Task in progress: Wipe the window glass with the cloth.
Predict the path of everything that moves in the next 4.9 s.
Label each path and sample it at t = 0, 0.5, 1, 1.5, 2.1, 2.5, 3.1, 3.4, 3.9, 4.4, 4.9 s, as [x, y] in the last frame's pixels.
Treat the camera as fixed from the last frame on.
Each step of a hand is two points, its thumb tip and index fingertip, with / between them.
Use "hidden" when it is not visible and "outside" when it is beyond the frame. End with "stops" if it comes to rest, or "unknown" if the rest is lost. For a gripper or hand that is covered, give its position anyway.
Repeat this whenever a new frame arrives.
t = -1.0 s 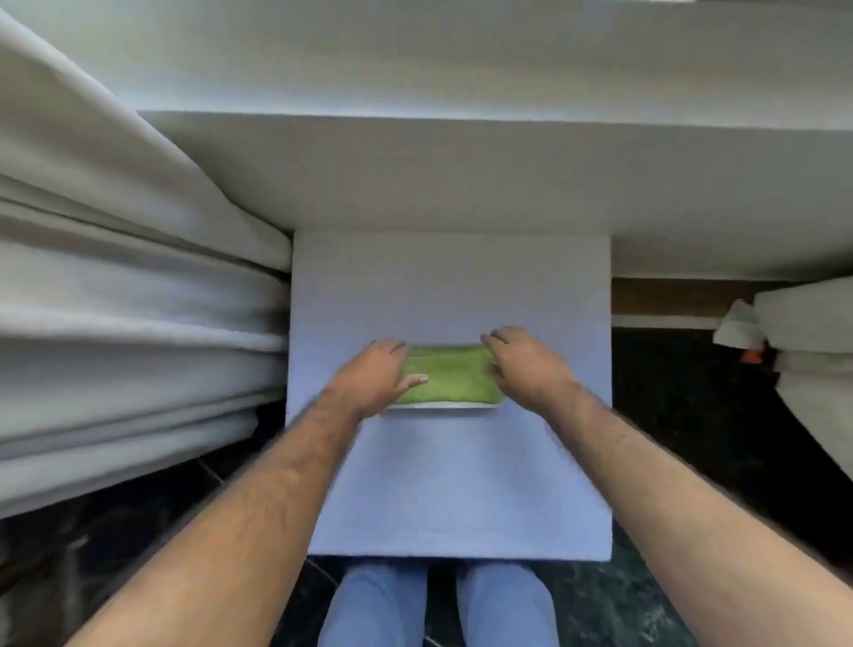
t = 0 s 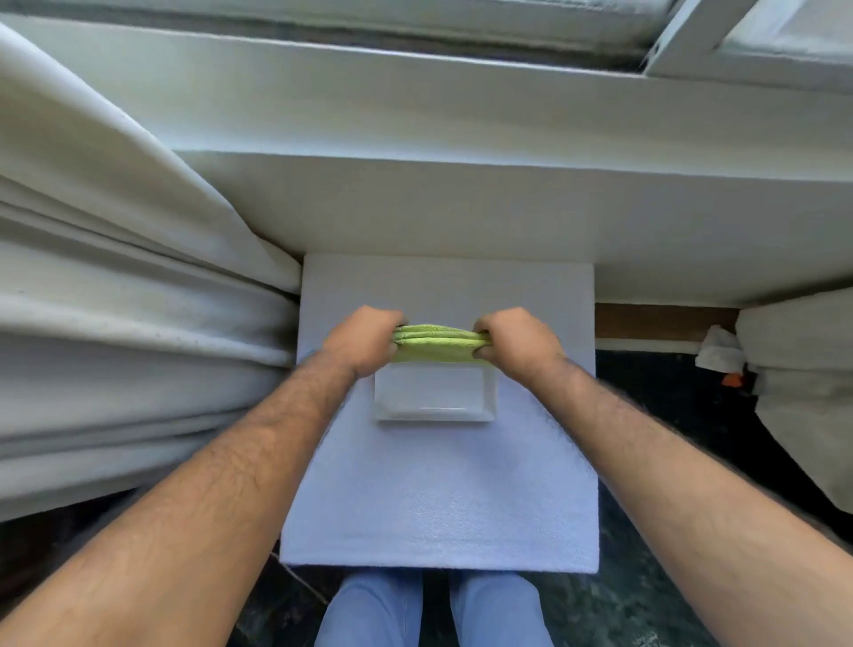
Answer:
folded green cloth: [439, 343] [470, 59] hidden hidden hidden hidden hidden hidden hidden hidden hidden
left hand: [392, 343]/[402, 331] [371, 105]/[346, 37] unknown
right hand: [480, 351]/[475, 340] [605, 4]/[605, 5] unknown

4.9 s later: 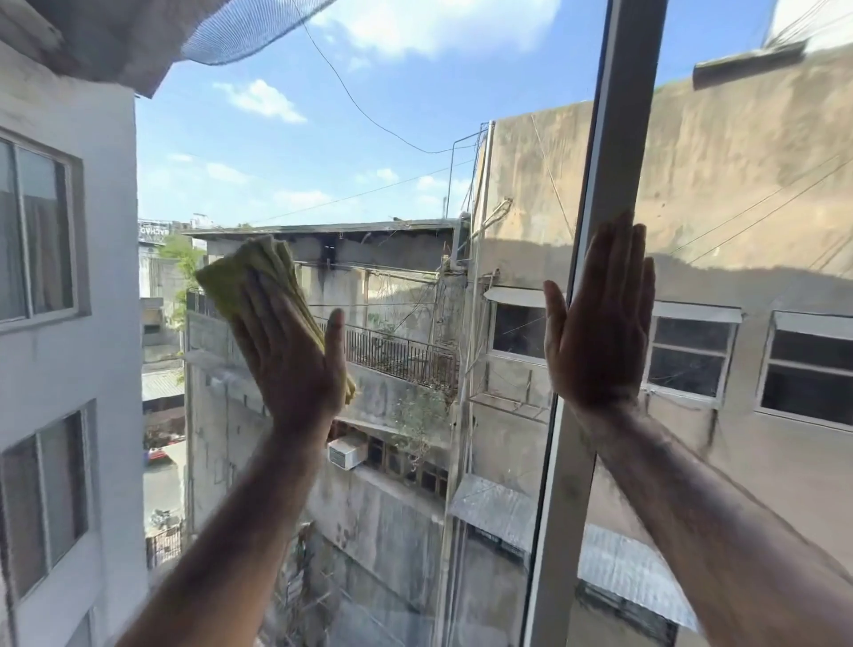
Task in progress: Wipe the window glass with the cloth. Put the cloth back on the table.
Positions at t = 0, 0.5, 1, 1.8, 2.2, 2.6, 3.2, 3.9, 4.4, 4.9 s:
folded green cloth: [273, 327] [302, 345] [391, 382] [260, 315] [393, 374] [374, 230] [416, 321] [411, 317] [373, 431] outside
left hand: [338, 307]/[261, 281] [369, 354]/[315, 294] [438, 430]/[427, 356] [325, 304]/[258, 265] [441, 417]/[417, 343] [446, 235]/[382, 178] [397, 272]/[421, 251] [365, 284]/[356, 263] [300, 423]/[305, 413] outside
right hand: [559, 275]/[621, 226] [558, 276]/[623, 227] [557, 275]/[621, 227] [536, 282]/[618, 226] [537, 282]/[620, 226] [538, 282]/[621, 227] [540, 281]/[621, 228] [466, 357]/[503, 268] [445, 423]/[455, 423] outside

